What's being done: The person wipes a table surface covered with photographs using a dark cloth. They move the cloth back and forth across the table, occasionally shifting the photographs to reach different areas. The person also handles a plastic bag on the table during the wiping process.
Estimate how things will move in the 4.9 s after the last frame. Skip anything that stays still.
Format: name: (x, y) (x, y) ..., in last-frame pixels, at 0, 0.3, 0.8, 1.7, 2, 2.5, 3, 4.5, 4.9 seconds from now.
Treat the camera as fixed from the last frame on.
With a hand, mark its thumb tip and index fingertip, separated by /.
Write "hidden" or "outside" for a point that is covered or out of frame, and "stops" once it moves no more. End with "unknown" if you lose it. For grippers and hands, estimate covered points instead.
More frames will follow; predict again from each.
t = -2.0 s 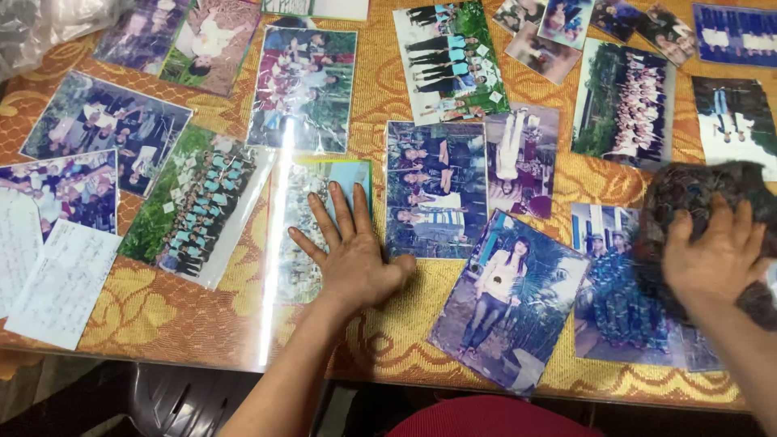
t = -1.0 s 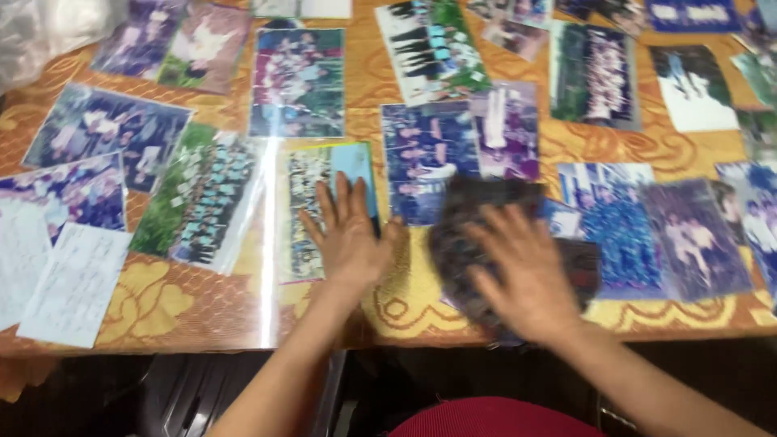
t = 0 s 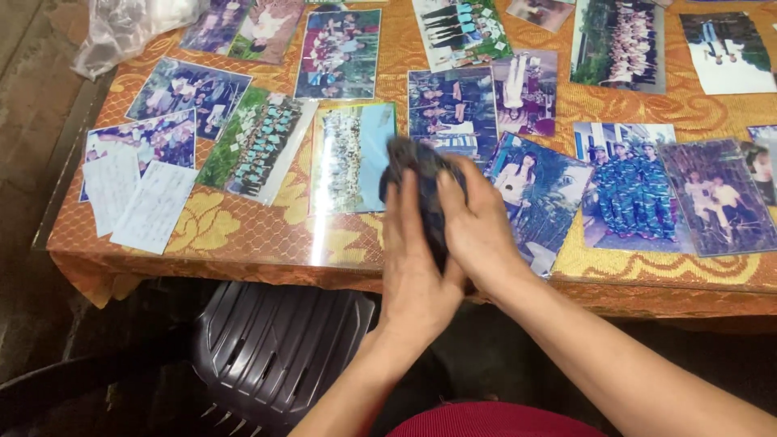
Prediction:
dark patterned cloth: (425, 194) (387, 148) (392, 194) (280, 94) (371, 86) (242, 52) (301, 95) (364, 121) (557, 116)
left hand: (457, 257)/(408, 169) (377, 195)/(338, 110) (450, 222)/(435, 170) (327, 92)/(294, 54) (405, 98)/(408, 70) (276, 38)/(266, 29) (344, 96)/(320, 65) (306, 64)/(295, 56) (346, 120)/(313, 81)
right hand: (445, 178)/(429, 162) (469, 169)/(478, 117) (488, 186)/(503, 162) (388, 108)/(403, 80) (393, 90)/(407, 62) (382, 65)/(393, 41) (381, 65)/(394, 42) (347, 119)/(351, 89) (553, 96)/(583, 85)

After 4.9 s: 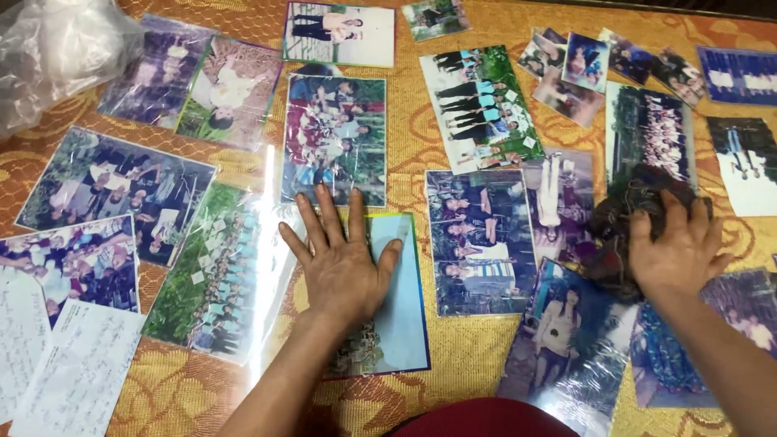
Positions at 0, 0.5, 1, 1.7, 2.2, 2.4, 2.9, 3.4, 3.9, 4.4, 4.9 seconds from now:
dark patterned cloth: (637, 231) (472, 292) (607, 318) outside (716, 204) (674, 205) (747, 205) outside (771, 348) (712, 334) (662, 246)
left hand: (397, 238)/(353, 190) (389, 239)/(354, 193) (396, 236)/(353, 192) (517, 244)/(486, 188) (709, 275)/(655, 192) (676, 286)/(646, 202) (713, 284)/(647, 201) (713, 274)/(645, 196) (695, 277)/(636, 200) (690, 277)/(635, 202) (704, 274)/(641, 197)
right hand: (641, 213)/(665, 196) (458, 290)/(453, 242) (591, 298)/(618, 266) outside (705, 201)/(722, 166) (663, 209)/(652, 170) (738, 193)/(729, 162) outside (770, 351)/(768, 310) (712, 334)/(730, 291) unknown

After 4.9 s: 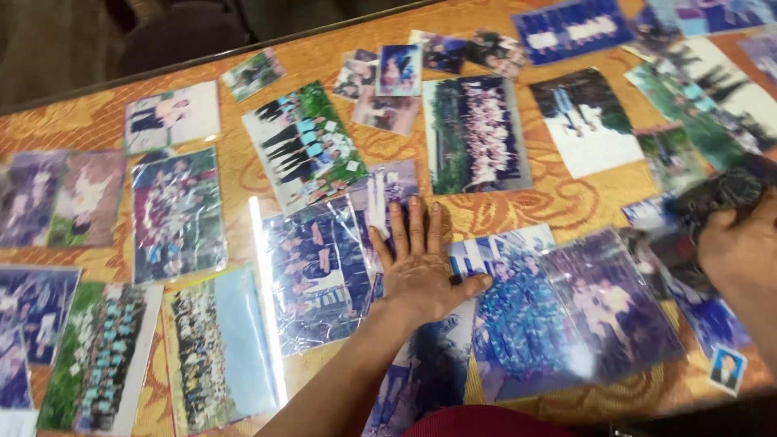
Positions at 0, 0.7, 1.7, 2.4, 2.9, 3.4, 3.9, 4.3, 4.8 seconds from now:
dark patterned cloth: (466, 251) (392, 155) (456, 229) (125, 380) (198, 273) (350, 162) (242, 163) (248, 256) (282, 360)
left hand: (492, 278)/(436, 206) (490, 268)/(438, 209) (444, 271)/(416, 203) (183, 353)/(123, 327) (265, 248)/(198, 229) (397, 184)/(393, 143) (284, 150)/(262, 123) (296, 241)/(263, 210) (330, 378)/(312, 326)

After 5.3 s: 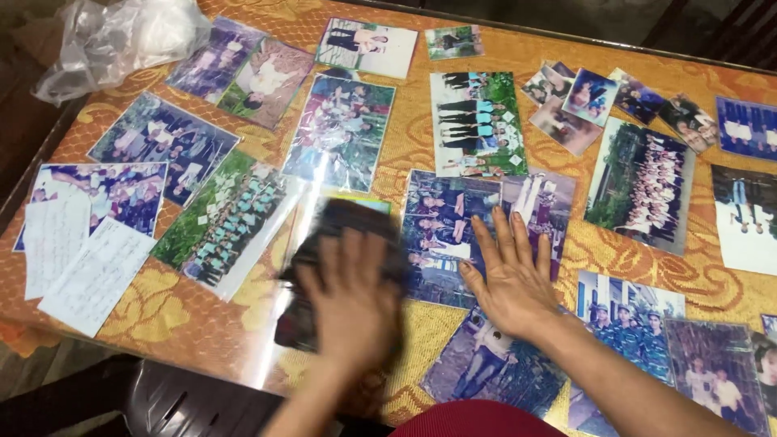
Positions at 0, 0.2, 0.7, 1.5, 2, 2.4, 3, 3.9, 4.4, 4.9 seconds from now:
dark patterned cloth: (342, 277) (403, 334) (173, 293) (173, 302) (151, 212) (277, 199) (299, 125) (303, 231) (267, 300) (449, 328)
left hand: (387, 291)/(373, 239) (436, 386)/(450, 327) (228, 268)/(195, 237) (239, 301)/(216, 258) (212, 204)/(180, 169) (328, 217)/(325, 171) (344, 138)/(338, 100) (346, 268)/(350, 216) (324, 251)/(330, 234) (381, 316)/(380, 309)
right hand: (461, 263)/(474, 220) (463, 263)/(476, 217) (460, 264)/(473, 218) (267, 271)/(271, 232) (253, 185)/(279, 162) (284, 161)/(301, 135) (288, 89)/(320, 71) (307, 210)/(328, 176) (339, 321)/(339, 259) (472, 265)/(477, 277)

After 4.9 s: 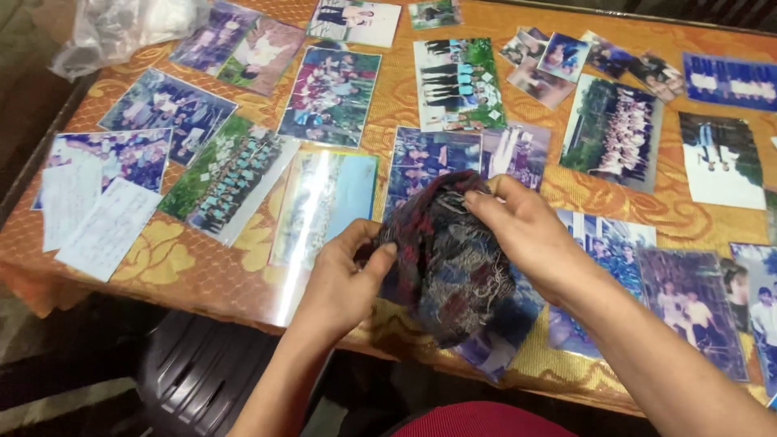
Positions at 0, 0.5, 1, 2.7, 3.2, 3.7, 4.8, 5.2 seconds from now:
dark patterned cloth: (447, 257) (341, 265) (230, 216) (43, 165) (82, 180) (89, 174) (78, 174) (219, 65)
clear plastic bag: (128, 29) (128, 29) hidden hidden hidden (194, 86) (426, 106) (426, 106)
left hand: (385, 248)/(385, 245) (270, 268)/(271, 254) (67, 255)/(25, 272) (25, 179)/outside (26, 173)/outside (30, 169)/outside (31, 172)/(1, 195) (67, 166)/(8, 182)
right hand: (468, 196)/(472, 209) (385, 210)/(386, 207) (156, 258)/(191, 204) (46, 204)/(31, 199) (74, 181)/(49, 168) (187, 59)/(205, 53) (87, 203)/(64, 172) (218, 77)/(211, 48)

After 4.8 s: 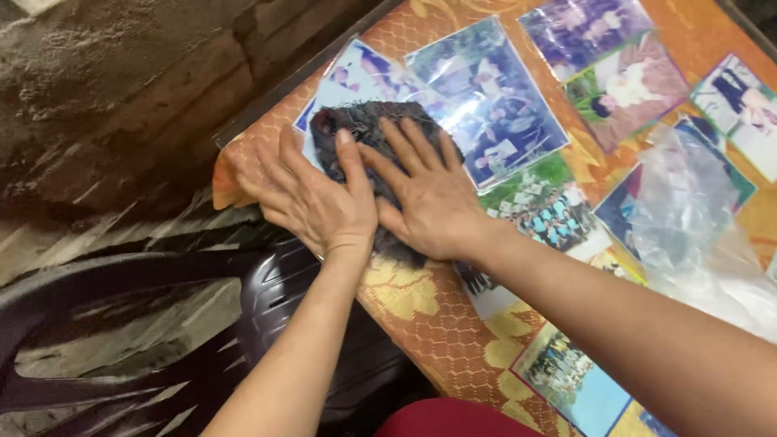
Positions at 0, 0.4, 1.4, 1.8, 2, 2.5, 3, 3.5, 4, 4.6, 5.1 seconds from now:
dark patterned cloth: (382, 164) (574, 84) (550, 29) (619, 139) (618, 70) (547, 135) (629, 280) (461, 93) (501, 91) (478, 148) (360, 56)
left hand: (341, 138)/(287, 132) (366, 137)/(300, 119) (559, 34)/(564, 16) (614, 147)/(621, 97) (604, 94)/(608, 33) (500, 145)/(512, 97) (591, 287)/(605, 226) (448, 126)/(421, 82) (479, 119)/(458, 63) (400, 128)/(362, 83) (395, 121)/(335, 89)
right hand: (373, 203)/(361, 143) (565, 102)/(577, 52) (643, 106)/(695, 82) (681, 100)/(705, 84) (678, 99)/(695, 86) (642, 113)/(673, 90) (640, 113)/(666, 99) (636, 118)/(666, 98) (594, 164)/(616, 132) (441, 159)/(470, 100) (391, 56)/(385, 46)

